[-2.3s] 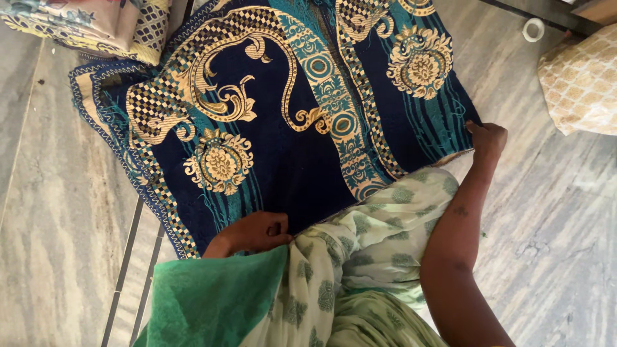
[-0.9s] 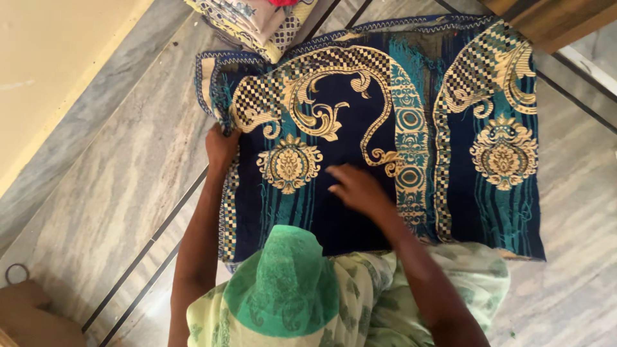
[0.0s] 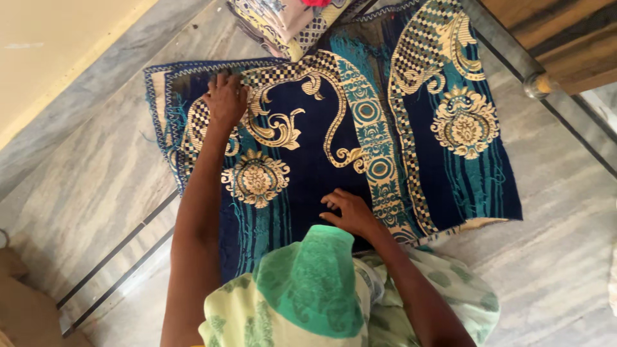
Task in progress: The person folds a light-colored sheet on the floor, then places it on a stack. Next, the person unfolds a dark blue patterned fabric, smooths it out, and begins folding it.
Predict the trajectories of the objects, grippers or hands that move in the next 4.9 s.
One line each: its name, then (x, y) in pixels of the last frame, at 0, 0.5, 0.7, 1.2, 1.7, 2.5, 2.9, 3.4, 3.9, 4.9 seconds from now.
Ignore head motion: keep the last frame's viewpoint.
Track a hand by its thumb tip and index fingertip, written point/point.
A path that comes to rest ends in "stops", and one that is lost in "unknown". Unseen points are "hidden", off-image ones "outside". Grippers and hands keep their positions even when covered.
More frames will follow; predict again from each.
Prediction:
dark blue patterned fabric: (337, 140) (336, 132) (335, 133) (337, 135) (378, 159) (370, 168) (373, 163) stops
left hand: (247, 88)/(239, 76) (235, 94)/(212, 71) (256, 99)/(245, 74) (329, 141)/(322, 110) (361, 169)/(365, 142) (347, 109)/(355, 91) (358, 91)/(341, 54) (348, 139)/(341, 111) (282, 125)/(269, 113) (246, 225)/(232, 218)
right hand: (322, 216)/(324, 203) (330, 219)/(327, 205) (357, 188)/(360, 176) (499, 198)/(513, 201) (535, 278)/(549, 283) (422, 183)/(435, 178) (439, 179)/(444, 180) (440, 173)/(447, 173) (446, 178)/(451, 172) (520, 265)/(533, 279)

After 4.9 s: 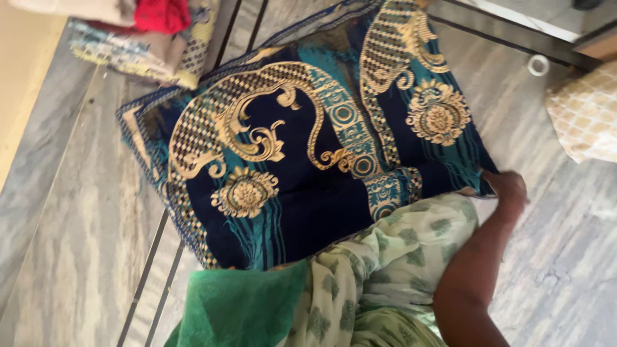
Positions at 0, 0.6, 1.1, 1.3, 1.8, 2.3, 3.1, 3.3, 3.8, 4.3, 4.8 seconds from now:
dark blue patterned fabric: (308, 145) (302, 149) (277, 122) (279, 127) (281, 126) (278, 129) (273, 134) (273, 135) (274, 135) (270, 137) (268, 136)
left hand: (221, 260)/(207, 259) (185, 224)/(152, 197) (289, 160)/(282, 128) (292, 159)/(280, 122) (303, 169)/(288, 132) (293, 181)/(270, 135) (285, 172)/(282, 148) (283, 171)/(283, 155) (289, 174)/(289, 161) (285, 175)/(285, 158) (263, 177)/(250, 154)
right hand: (478, 170)/(496, 176) (478, 119)/(488, 119) (304, 152)/(305, 144) (315, 151)/(314, 142) (317, 157)/(323, 146) (308, 163)/(304, 152) (304, 164)/(298, 155) (310, 158)/(306, 165) (306, 166)/(301, 156) (296, 174)/(295, 157) (329, 151)/(328, 146)

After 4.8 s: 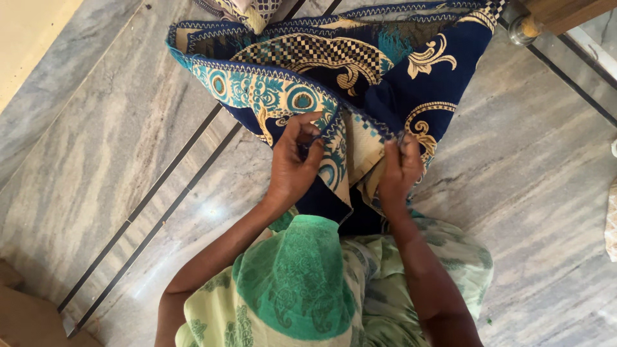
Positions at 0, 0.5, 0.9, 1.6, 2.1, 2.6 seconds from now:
left hand: (321, 142)/(320, 114) (338, 144)/(338, 118) (339, 144)/(341, 117) (333, 169)/(351, 142) (334, 164)/(352, 145) (333, 168)/(373, 152)
right hand: (388, 141)/(389, 136) (362, 155)/(363, 146) (351, 164)/(352, 156) (359, 167)/(359, 155) (367, 165)/(364, 152) (358, 172)/(355, 162)

